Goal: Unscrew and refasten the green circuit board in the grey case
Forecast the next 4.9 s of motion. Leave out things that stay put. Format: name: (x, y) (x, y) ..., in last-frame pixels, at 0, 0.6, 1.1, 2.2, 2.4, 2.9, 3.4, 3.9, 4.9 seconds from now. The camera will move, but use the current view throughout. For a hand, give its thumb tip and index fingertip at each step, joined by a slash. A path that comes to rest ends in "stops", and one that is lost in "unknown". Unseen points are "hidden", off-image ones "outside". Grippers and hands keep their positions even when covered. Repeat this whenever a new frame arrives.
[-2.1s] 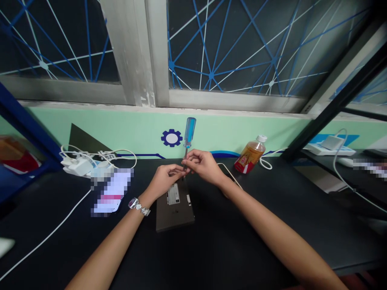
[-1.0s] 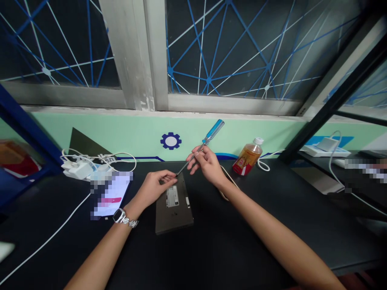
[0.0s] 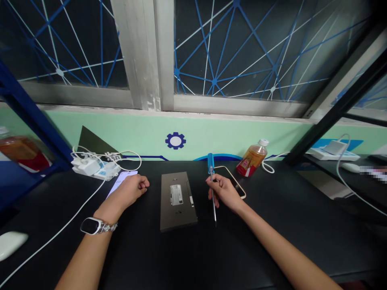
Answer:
blue-handled screwdriver: (213, 187) (216, 196) (216, 197) (216, 197) (216, 197) (216, 197) (216, 197) (215, 193) (189, 153)
grey case base with green circuit board: (178, 201) (186, 201) (186, 199) (190, 204) (181, 207) (188, 207) (187, 209) (184, 207) (183, 215)
grey metal case cover: hidden hidden hidden (198, 202) (203, 198) (210, 155) (179, 166) (182, 165) (182, 165)
left hand: (146, 188)/(148, 187) (179, 184)/(179, 173) (176, 182)/(170, 195) (175, 175)/(176, 186) (174, 174)/(175, 185) (177, 179)/(176, 190) (172, 188)/(169, 184) (171, 187)/(167, 184) (188, 176)/(191, 174)
right hand: (208, 180)/(209, 182) (214, 192)/(216, 193) (194, 201)/(196, 197) (201, 192)/(207, 201) (206, 185)/(210, 196) (209, 166)/(214, 170) (182, 173)/(184, 171) (205, 184)/(212, 184) (186, 151)/(192, 138)

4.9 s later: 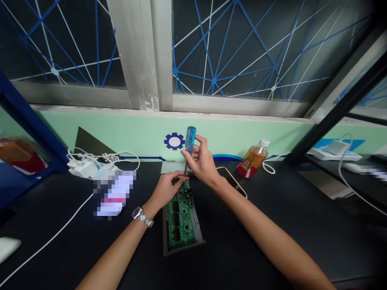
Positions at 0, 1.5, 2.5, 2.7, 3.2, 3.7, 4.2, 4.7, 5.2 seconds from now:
right hand: (184, 153)/(190, 139) (180, 157)/(184, 157) (185, 155)/(183, 157) (184, 156)/(188, 154) (183, 158)/(187, 157) (183, 165)/(186, 164) (182, 169)/(180, 167) (184, 168)/(180, 168) (184, 167)/(187, 167)

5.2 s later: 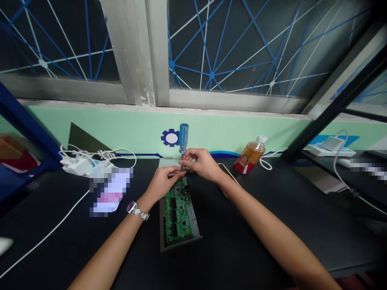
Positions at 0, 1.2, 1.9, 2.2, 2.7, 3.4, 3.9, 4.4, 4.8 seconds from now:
blue-handled screwdriver: (183, 152) (181, 154) (210, 153) (219, 175) (218, 178) (215, 179) (214, 179) (219, 178) (221, 177)
small silver screw: hidden hidden (183, 180) (185, 187) (183, 188) (185, 188) (184, 188) hidden hidden
left hand: (185, 174)/(187, 173) (184, 174)/(187, 176) (171, 180)/(173, 177) (178, 193)/(179, 189) (181, 191)/(183, 190) (180, 192)/(180, 192) (177, 193)/(182, 191) (168, 190)/(174, 186) (139, 188)/(141, 188)
right hand: (180, 164)/(183, 163) (179, 168)/(176, 163) (201, 161)/(202, 161) (210, 178)/(216, 176) (209, 181)/(215, 179) (209, 180)/(214, 179) (207, 179)/(209, 182) (211, 176)/(212, 181) (213, 175)/(214, 179)

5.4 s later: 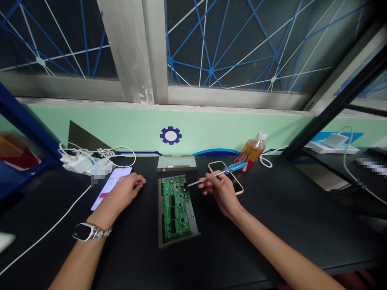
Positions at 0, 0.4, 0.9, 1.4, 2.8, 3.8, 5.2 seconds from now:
blue-handled screwdriver: (218, 175) (219, 172) (196, 146) (175, 151) stops
grey case base with green circuit board: (178, 210) (178, 210) (189, 211) stops
left hand: (143, 185)/(145, 184) (161, 185)/(168, 172) (177, 187)/(184, 175) (173, 179)/(175, 176) (174, 190)/(177, 175) (176, 173)/(181, 171) (181, 172)/(178, 170)
right hand: (208, 174)/(212, 177) (210, 173)/(212, 176) (186, 158)/(189, 161) (170, 165)/(172, 167) (167, 153)/(177, 156) (168, 156)/(178, 152) (172, 162)/(171, 164)

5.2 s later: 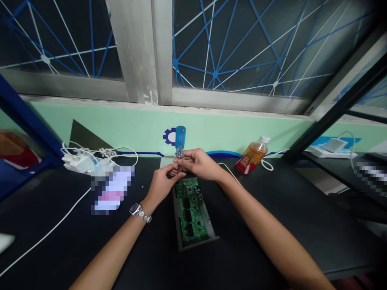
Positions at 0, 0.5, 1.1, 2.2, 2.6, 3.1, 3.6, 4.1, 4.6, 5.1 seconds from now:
blue-handled screwdriver: (180, 153) (181, 152) (179, 153) (178, 153) (179, 157) (178, 154) (178, 153) (212, 155) (220, 171) (220, 173)
left hand: (185, 174)/(182, 172) (179, 176)/(182, 173) (183, 176)/(185, 176) (179, 177)/(181, 175) (180, 177)/(182, 180) (179, 177)/(180, 173) (180, 177)/(181, 176) (175, 180)/(178, 178) (182, 188)/(183, 188) (182, 186)/(184, 185)
right hand: (177, 163)/(175, 165) (177, 163)/(179, 162) (176, 167)/(176, 167) (178, 168)/(177, 167) (172, 173)/(171, 172) (176, 167)/(175, 167) (177, 168)/(178, 169) (202, 162)/(204, 163) (210, 174)/(217, 173) (211, 174)/(218, 174)

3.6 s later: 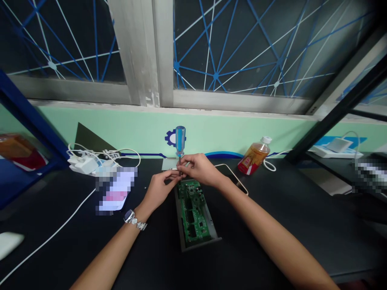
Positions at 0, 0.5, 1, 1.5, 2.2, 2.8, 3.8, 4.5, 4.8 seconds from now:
blue-handled screwdriver: (180, 154) (213, 157) (222, 172) (222, 174) (224, 173) (224, 172) (229, 169) (246, 161) (226, 156)
small silver screw: hidden (186, 182) (190, 184) (187, 183) hidden hidden hidden (147, 187) (147, 187)
left hand: (182, 178)/(183, 177) (177, 181)/(180, 179) (184, 189)/(185, 189) (185, 187)/(186, 185) (174, 183)/(178, 183) (143, 190)/(145, 188) (170, 208)/(182, 199) (209, 197)/(198, 204) (190, 182)/(194, 181)
right hand: (179, 169)/(180, 170) (203, 163)/(206, 164) (212, 175)/(219, 174) (213, 175)/(220, 175) (215, 172)/(219, 173) (214, 173)/(220, 174) (219, 170)/(224, 171) (230, 163)/(234, 163) (211, 167)/(211, 167)

